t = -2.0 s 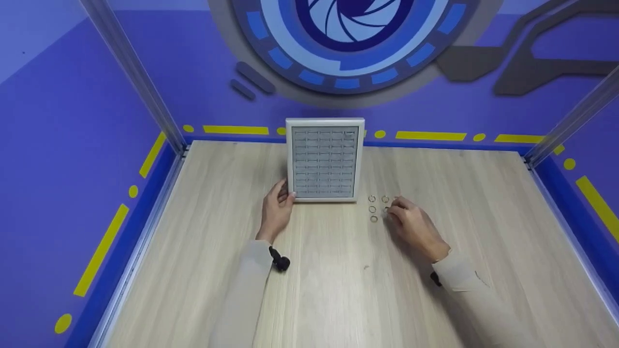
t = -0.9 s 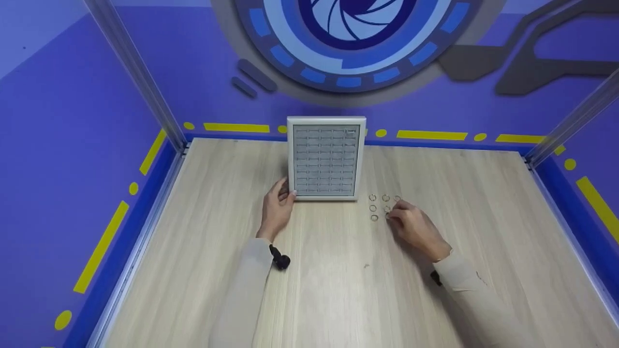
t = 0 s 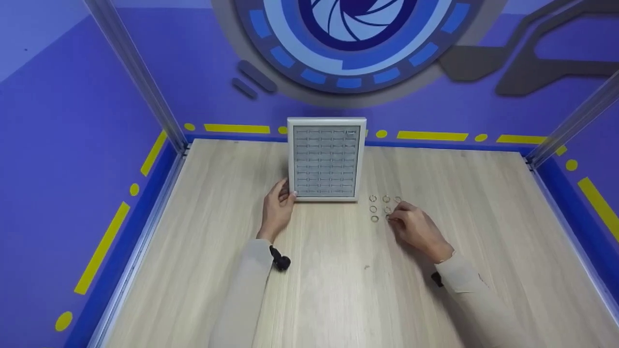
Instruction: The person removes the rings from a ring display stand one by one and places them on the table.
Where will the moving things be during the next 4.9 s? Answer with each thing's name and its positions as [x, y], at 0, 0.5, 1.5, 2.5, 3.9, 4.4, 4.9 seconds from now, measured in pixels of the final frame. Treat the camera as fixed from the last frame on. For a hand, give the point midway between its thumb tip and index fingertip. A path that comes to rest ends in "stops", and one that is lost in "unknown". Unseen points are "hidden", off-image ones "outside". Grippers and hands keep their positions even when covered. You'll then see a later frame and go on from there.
right hand: [393, 223] [392, 218] [382, 177] [360, 145] [354, 137] [356, 137] [359, 141]

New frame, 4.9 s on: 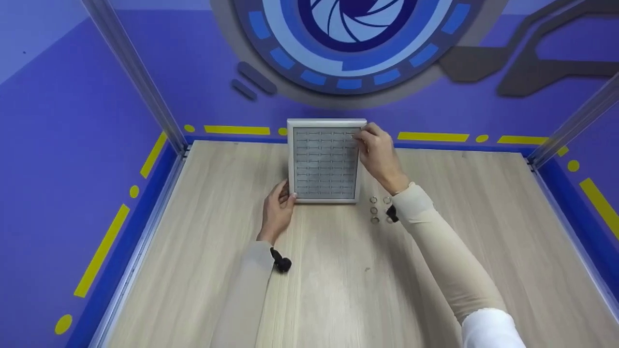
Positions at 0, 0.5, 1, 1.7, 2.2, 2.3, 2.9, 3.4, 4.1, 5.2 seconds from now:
small metal ring: [353, 136] [360, 146] [371, 157] [381, 172] [386, 181] [386, 182] [393, 191] [398, 196] [402, 207] [401, 218]
right hand: [360, 142] [364, 152] [375, 164] [388, 179] [393, 189] [393, 190] [398, 200] [404, 206] [407, 216] [406, 223]

